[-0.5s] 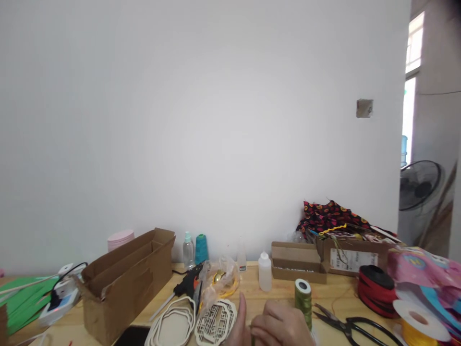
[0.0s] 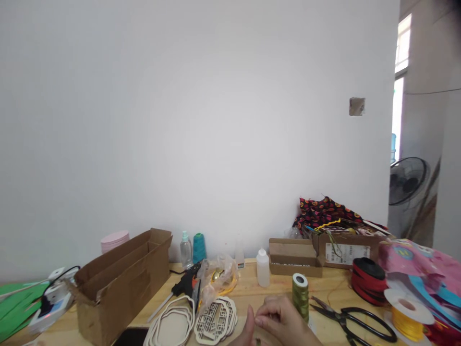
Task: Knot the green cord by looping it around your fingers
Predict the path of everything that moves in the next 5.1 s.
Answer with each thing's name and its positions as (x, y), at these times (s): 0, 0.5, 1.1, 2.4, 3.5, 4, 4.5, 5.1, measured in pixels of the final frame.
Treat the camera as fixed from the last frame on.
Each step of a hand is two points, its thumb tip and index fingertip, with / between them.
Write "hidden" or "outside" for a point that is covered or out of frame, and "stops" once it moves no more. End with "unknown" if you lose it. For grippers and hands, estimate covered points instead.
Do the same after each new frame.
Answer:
green cord: (258, 342) (225, 314) (252, 336) (224, 315) outside (233, 332) (222, 312) outside
left hand: (255, 299)/(288, 330) (202, 279)/(228, 262) (250, 288)/(270, 297) (203, 280)/(229, 265) (263, 311)/(284, 320) (216, 287)/(257, 288) (198, 282)/(223, 263) unknown
right hand: (255, 318)/(256, 327) outside (257, 326)/(258, 328) (243, 344)/outside (254, 321)/(258, 329) (250, 333)/(247, 338) outside (252, 337)/(256, 337)

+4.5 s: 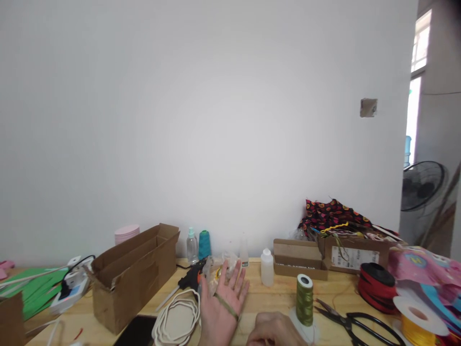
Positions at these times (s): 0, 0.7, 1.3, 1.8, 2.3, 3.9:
green cord: (227, 307) (257, 342) (259, 340) outside (234, 326) (257, 336)
right hand: (248, 342)/outside (256, 331)/(259, 332) (262, 320)/(267, 324) (259, 323)/(265, 327) unknown

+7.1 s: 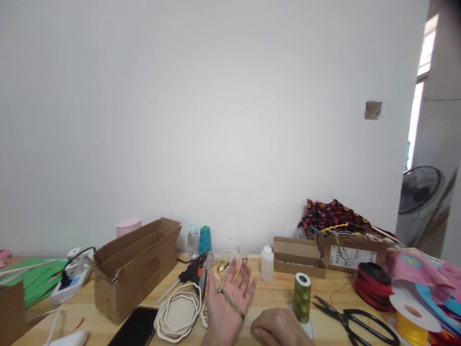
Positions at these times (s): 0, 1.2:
green cord: (233, 304) (241, 87)
left hand: (211, 270)/(235, 258) (219, 63)/(225, 31)
right hand: (260, 329)/(258, 339) (292, 85)/(290, 100)

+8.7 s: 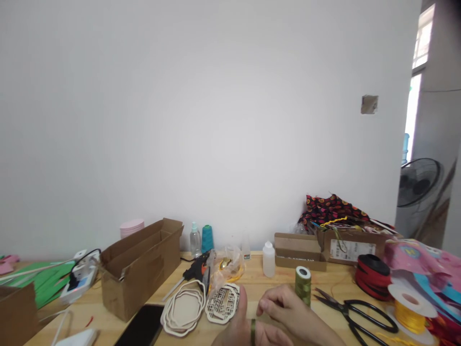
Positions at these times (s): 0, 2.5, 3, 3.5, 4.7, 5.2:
green cord: (253, 332) (254, 320) (255, 324) (228, 298) (258, 325) (247, 320)
left hand: (242, 285)/outside (248, 281)/(289, 333) (243, 282)/(292, 329) (203, 269)/(231, 251) unknown
right hand: (259, 302)/(260, 321) (261, 290)/(266, 307) (255, 292)/(257, 303) (249, 336)/(253, 345) (258, 295)/(257, 304) (257, 312)/(252, 314)

